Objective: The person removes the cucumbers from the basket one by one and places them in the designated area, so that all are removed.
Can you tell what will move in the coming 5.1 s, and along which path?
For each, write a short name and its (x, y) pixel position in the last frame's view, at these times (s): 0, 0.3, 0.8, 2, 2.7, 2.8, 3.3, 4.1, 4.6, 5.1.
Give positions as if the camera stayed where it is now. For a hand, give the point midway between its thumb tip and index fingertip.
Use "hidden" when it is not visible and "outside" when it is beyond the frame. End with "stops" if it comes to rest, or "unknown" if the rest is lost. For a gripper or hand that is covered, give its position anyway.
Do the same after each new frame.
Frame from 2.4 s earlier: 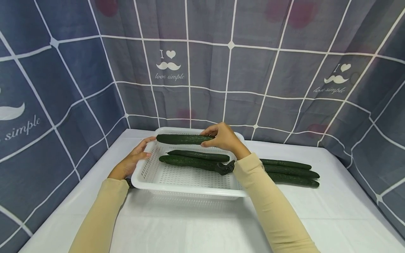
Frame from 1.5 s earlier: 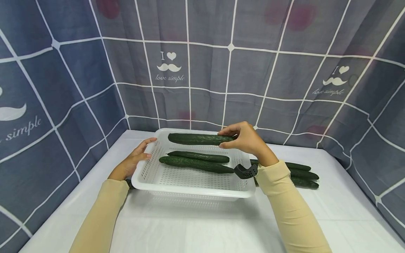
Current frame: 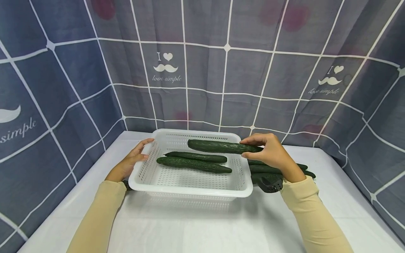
dark green cucumber: (225, 148) (230, 150) (239, 154) (260, 164) (274, 167) (275, 167) (281, 167) (283, 173) (282, 180) (282, 185)
right hand: (241, 150) (246, 153) (255, 158) (275, 167) (289, 170) (291, 170) (297, 172) (300, 177) (295, 184) (292, 188)

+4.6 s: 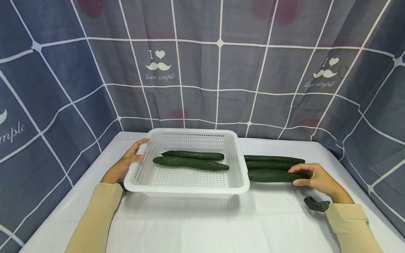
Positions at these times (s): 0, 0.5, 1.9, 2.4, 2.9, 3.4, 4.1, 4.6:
dark green cucumber: (280, 176) (280, 180) (277, 181) (277, 181) (278, 181) (274, 183) stops
right hand: (292, 179) (290, 183) (283, 184) (283, 183) (285, 183) (285, 177) (277, 173) (273, 173)

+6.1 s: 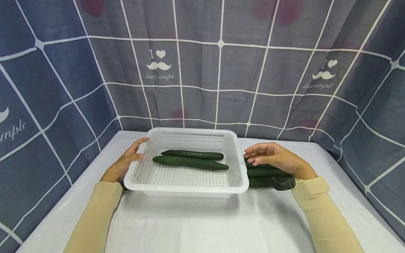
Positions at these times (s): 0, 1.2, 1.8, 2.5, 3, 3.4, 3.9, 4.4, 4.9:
right hand: (250, 159) (231, 140) (220, 138) (208, 140) (204, 140) (200, 141) (197, 141) (196, 146) (197, 151)

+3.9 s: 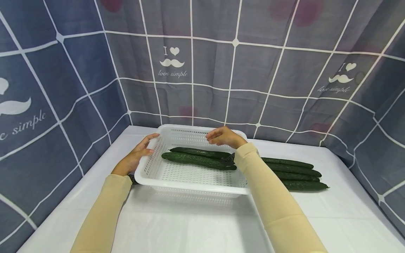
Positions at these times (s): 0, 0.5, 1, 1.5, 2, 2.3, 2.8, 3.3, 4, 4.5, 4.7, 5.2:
dark green cucumber: (201, 153) (201, 153) (201, 153) (201, 153) (201, 152) (201, 152) (201, 152) (202, 150) (202, 145) (202, 138) (202, 136) (205, 134)
right hand: (207, 140) (205, 144) (206, 150) (205, 154) (204, 155) (204, 155) (204, 153) (204, 151) (205, 146) (205, 140) (207, 138) (212, 135)

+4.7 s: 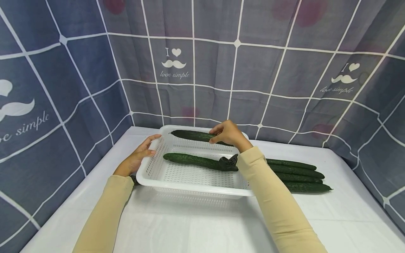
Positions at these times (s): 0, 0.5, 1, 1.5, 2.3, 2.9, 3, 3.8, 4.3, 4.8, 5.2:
dark green cucumber: (204, 137) (206, 135) (211, 134) (217, 139) (234, 149) (246, 157) (248, 159) (267, 169) (281, 174) (290, 179) (295, 182)
right hand: (208, 139) (213, 136) (223, 137) (232, 142) (249, 152) (260, 160) (262, 161) (280, 172) (296, 178) (304, 181) (311, 186)

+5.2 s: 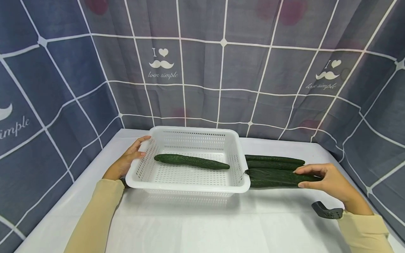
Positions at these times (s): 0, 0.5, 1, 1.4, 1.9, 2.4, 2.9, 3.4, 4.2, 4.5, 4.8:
dark green cucumber: (283, 177) (285, 179) (281, 183) (278, 185) (275, 188) (274, 189) stops
right hand: (299, 180) (302, 185) (297, 189) (292, 190) (289, 192) (288, 192) (285, 195) (284, 193) (282, 183) (281, 182) (278, 180)

